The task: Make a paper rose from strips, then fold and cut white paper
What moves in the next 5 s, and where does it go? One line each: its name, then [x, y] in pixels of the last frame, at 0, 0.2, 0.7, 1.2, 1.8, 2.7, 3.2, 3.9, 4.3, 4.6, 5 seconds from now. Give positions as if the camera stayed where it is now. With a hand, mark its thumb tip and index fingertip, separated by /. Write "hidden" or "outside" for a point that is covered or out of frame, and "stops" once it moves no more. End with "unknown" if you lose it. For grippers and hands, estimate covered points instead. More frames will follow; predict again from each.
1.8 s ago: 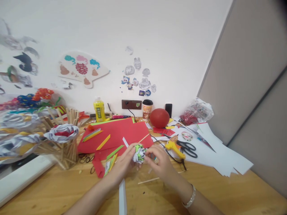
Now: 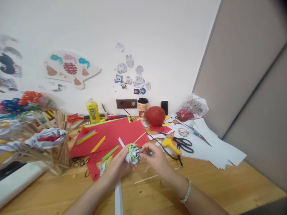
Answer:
left hand: [130, 148]/[136, 148] [129, 147]/[138, 153] [132, 148]/[137, 153] stops
right hand: [141, 153]/[141, 154] [142, 152]/[141, 154] [140, 154]/[140, 157] [140, 155]/[139, 160] stops

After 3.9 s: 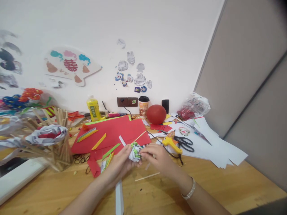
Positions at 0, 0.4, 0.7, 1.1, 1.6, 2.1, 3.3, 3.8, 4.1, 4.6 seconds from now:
white and green paper rose: [135, 152] [136, 154] [136, 155] [136, 155] [136, 155] [136, 158] [132, 167] stops
left hand: [134, 147]/[138, 152] [134, 148]/[139, 152] [134, 148]/[138, 152] [135, 148]/[138, 153] [135, 149]/[137, 153] [135, 148]/[140, 158] [136, 154]/[136, 165] [136, 155]/[136, 165] [135, 154]/[137, 165] [137, 156]/[136, 164]
right hand: [141, 154]/[139, 159] [142, 155]/[140, 160] [142, 156]/[140, 161] [140, 157]/[141, 160] [139, 160]/[140, 162] [140, 158]/[140, 158] [138, 163]/[140, 167] [137, 162]/[139, 166] [137, 164]/[137, 168] [137, 163]/[137, 165]

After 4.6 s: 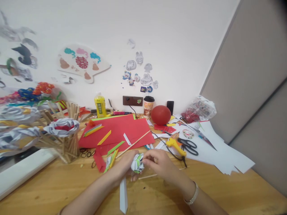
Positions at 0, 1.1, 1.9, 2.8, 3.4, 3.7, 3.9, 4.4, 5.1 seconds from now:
right hand: [142, 161]/[142, 163] [142, 163]/[140, 162] [142, 165]/[140, 170] [142, 163]/[142, 170] [142, 164]/[139, 170] [142, 168]/[140, 172] [142, 165]/[139, 170] [142, 165]/[140, 165] [143, 164]/[141, 168]

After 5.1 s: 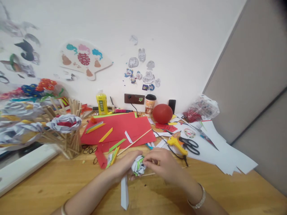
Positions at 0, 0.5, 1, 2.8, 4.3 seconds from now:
white and green paper rose: [139, 165] [137, 162] [138, 162] [139, 156] [139, 157]
left hand: [145, 156]/[146, 162] [141, 151]/[140, 158] [142, 153]/[141, 158] unknown
right hand: [144, 162]/[143, 166] [143, 159]/[144, 162] [144, 159]/[143, 162] [148, 152]/[148, 152] [144, 153]/[145, 152]

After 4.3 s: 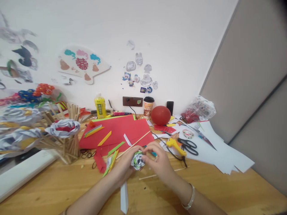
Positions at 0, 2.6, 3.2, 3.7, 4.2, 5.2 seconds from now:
right hand: [143, 155]/[144, 154] [146, 153]/[145, 155] [147, 151]/[144, 154] stops

